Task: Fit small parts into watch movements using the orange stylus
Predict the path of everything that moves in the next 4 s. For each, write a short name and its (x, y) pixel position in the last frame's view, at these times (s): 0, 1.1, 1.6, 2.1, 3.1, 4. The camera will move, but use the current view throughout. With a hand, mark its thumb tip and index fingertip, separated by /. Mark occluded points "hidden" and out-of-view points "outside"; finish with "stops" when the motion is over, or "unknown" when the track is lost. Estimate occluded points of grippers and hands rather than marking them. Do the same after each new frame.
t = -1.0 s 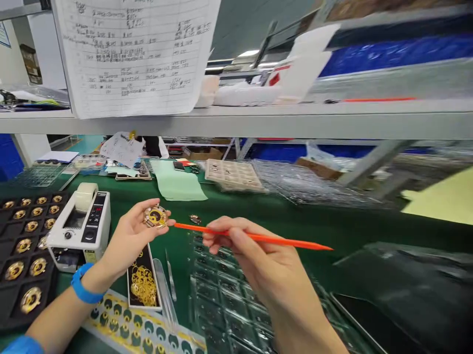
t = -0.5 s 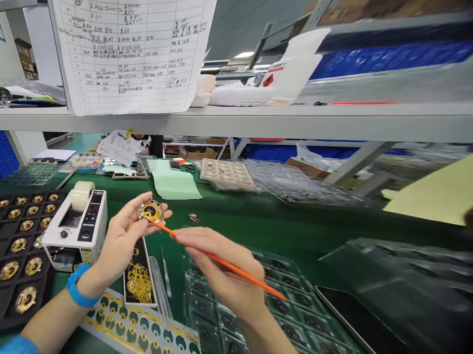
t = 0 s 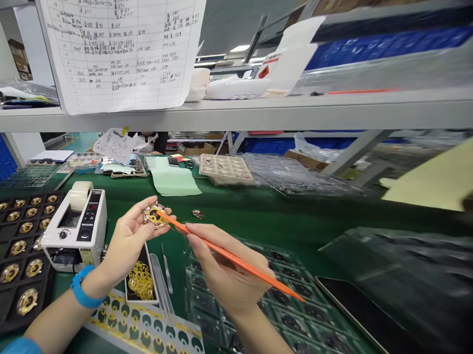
orange stylus: (229, 256) (239, 214) (209, 215) (179, 207) (189, 236) (161, 229)
round gold watch movement: (156, 214) (156, 220) (150, 219) (155, 221) (166, 226) (135, 197)
left hand: (159, 220)/(158, 198) (169, 221)/(166, 210) (161, 216)/(153, 210) unknown
right hand: (188, 233)/(182, 233) (223, 201)/(202, 205) (194, 206)/(178, 214) (174, 211)/(175, 212) (174, 222)/(171, 226) (158, 236)/(159, 242)

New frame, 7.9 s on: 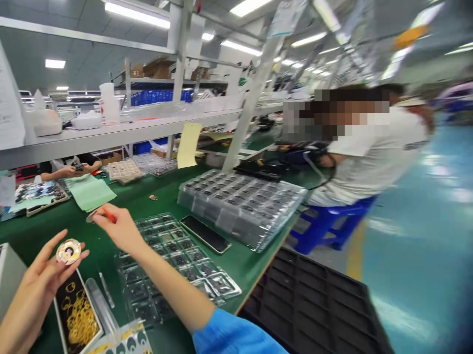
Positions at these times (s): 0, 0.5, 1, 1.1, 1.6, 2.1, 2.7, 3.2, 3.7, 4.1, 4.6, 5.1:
orange stylus: (109, 214) (107, 228) (100, 236) (99, 237) (102, 237) (100, 237) (102, 235) (100, 237) (91, 250) (90, 251) (88, 257) (82, 275)
round gold watch movement: hidden (68, 253) (74, 254) (74, 254) (73, 251) (74, 253) (76, 253) (74, 253) (70, 256) (68, 257) (73, 257) (71, 264)
small grey disc: (91, 217) (78, 247) (76, 255) (76, 254) (73, 253) (75, 254) (76, 255) (76, 255) (70, 258) (68, 260) hidden hidden
right hand: (92, 218)/(91, 224) (81, 243)/(87, 248) (78, 249)/(84, 257) (79, 247)/(83, 256) (80, 247)/(82, 254) (78, 248)/(82, 257) (80, 248)/(86, 258) (79, 248)/(83, 258) (78, 252)/(78, 261) (74, 253)/(75, 249) (80, 253)/(80, 263) (79, 257)/(78, 268)

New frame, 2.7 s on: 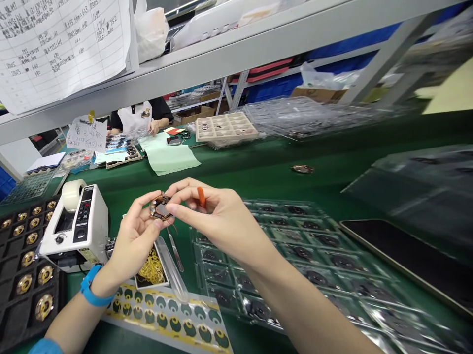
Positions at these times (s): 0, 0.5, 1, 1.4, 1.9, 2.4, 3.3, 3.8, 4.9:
orange stylus: (201, 197) (196, 199) (179, 209) (176, 210) (172, 215) (163, 229) (187, 246) (187, 251) (197, 225)
round gold watch movement: (161, 207) (159, 207) (153, 208) (151, 208) (154, 210) (151, 215) (148, 223) (148, 227) (146, 226)
small grey disc: (162, 209) (160, 209) (153, 210) (150, 211) hidden hidden hidden hidden hidden
left hand: (168, 217)/(161, 194) (169, 215)/(162, 194) (164, 212)/(156, 199) (157, 208)/(151, 202) (157, 214)/(159, 213) (149, 216)/(155, 226) (155, 224)/(168, 210) (155, 229)/(158, 221) (151, 224)/(144, 220)
right hand: (167, 204)/(173, 216) (165, 203)/(169, 214) (162, 206)/(162, 215) (156, 206)/(158, 203) (163, 208)/(162, 217) (161, 211)/(159, 221) (161, 220)/(153, 222) (160, 226)/(152, 228) (169, 209)/(164, 212)

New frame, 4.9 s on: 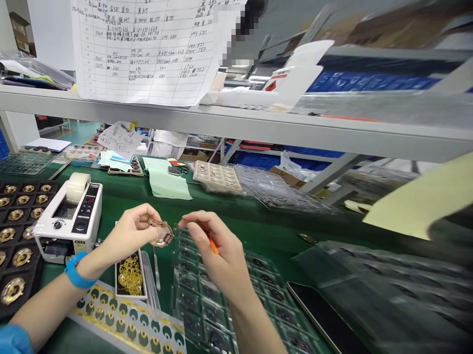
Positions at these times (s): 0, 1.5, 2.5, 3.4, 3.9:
orange stylus: (213, 245) (185, 236) (244, 227) (204, 233) (198, 234)
round gold watch movement: (161, 233) (162, 224) (205, 205) (171, 236) (167, 235)
small grey disc: hidden hidden (203, 205) (171, 236) (167, 235)
left hand: (167, 232)/(159, 227) (159, 224)/(166, 218) (77, 247)/(73, 256) (166, 238)/(154, 251) (163, 237)/(151, 251)
right hand: (189, 224)/(181, 225) (165, 219)/(164, 234) (214, 207)/(203, 222) (184, 233)/(178, 248) (180, 233)/(179, 248)

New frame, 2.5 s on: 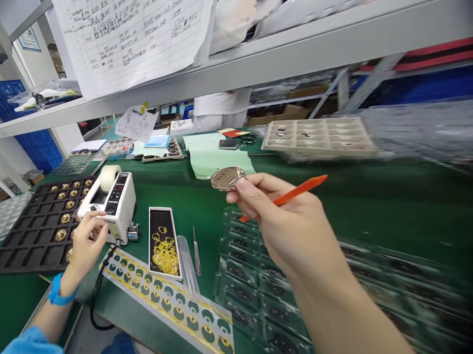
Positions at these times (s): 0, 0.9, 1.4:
orange stylus: (284, 199) (221, 208) (217, 211)
round gold watch movement: (227, 178) (185, 214) (183, 213)
small grey disc: (225, 178) (185, 214) (183, 213)
left hand: (108, 225)/(106, 232) (179, 215)/(169, 228) (179, 216)/(167, 229)
right hand: (232, 178)/(231, 198) (194, 209)/(196, 226) (191, 210)/(199, 226)

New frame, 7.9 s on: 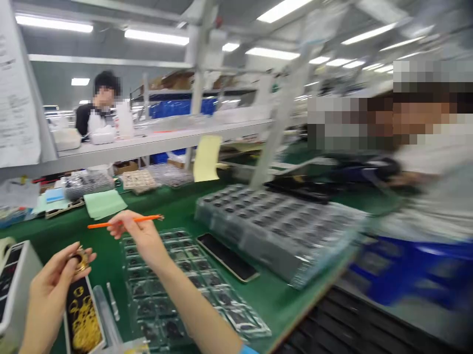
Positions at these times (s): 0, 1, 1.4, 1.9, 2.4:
orange stylus: (126, 221) (106, 277) (109, 286) (97, 277) (91, 282)
round gold watch movement: hidden (54, 261) (62, 258) (69, 254) (78, 251)
right hand: (122, 214)/(107, 226) (95, 274)/(75, 284) (94, 283)/(69, 287) (84, 269)/(71, 270) (80, 271)/(69, 269)

